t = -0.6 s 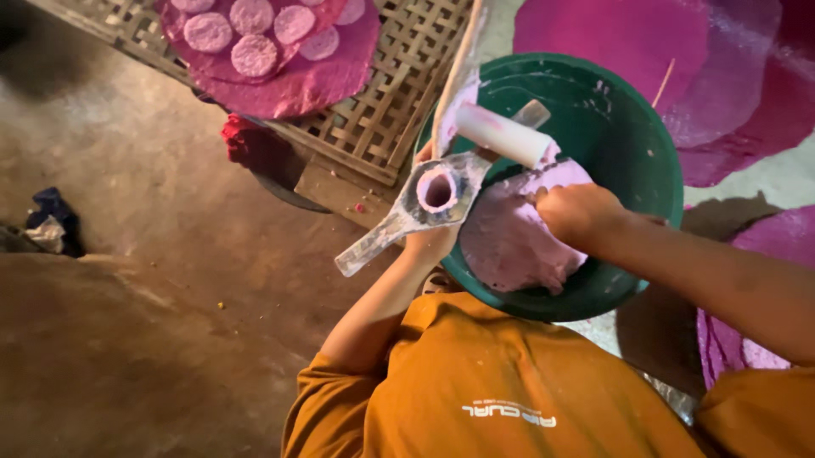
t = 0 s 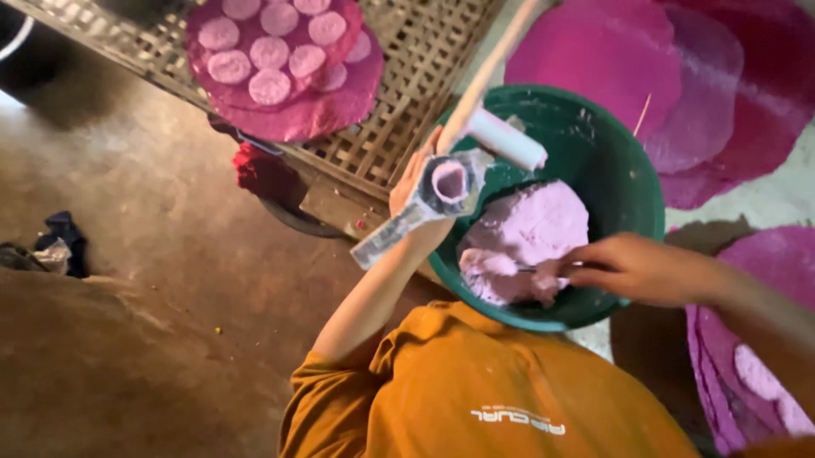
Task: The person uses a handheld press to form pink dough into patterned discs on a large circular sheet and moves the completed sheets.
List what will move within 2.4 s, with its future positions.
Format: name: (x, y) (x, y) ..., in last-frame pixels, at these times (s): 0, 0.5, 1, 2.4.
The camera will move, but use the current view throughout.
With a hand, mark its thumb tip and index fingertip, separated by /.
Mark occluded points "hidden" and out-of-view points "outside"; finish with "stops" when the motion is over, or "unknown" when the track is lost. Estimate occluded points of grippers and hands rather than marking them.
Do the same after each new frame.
handheld dough press with wooden lever: (450, 179) (485, 204) (494, 189) (657, 271)
wooden-handled spoon: (567, 267) (631, 217) (642, 229) hidden
scoop of pink dough: (489, 265) (499, 214) (502, 199) hidden
left hand: (471, 182)/(452, 148) (506, 229)/(498, 176) (504, 224)/(497, 153) (602, 301)/(640, 306)
right hand: (581, 277)/(562, 271) (538, 243)/(538, 228) (551, 231)/(547, 218) outside

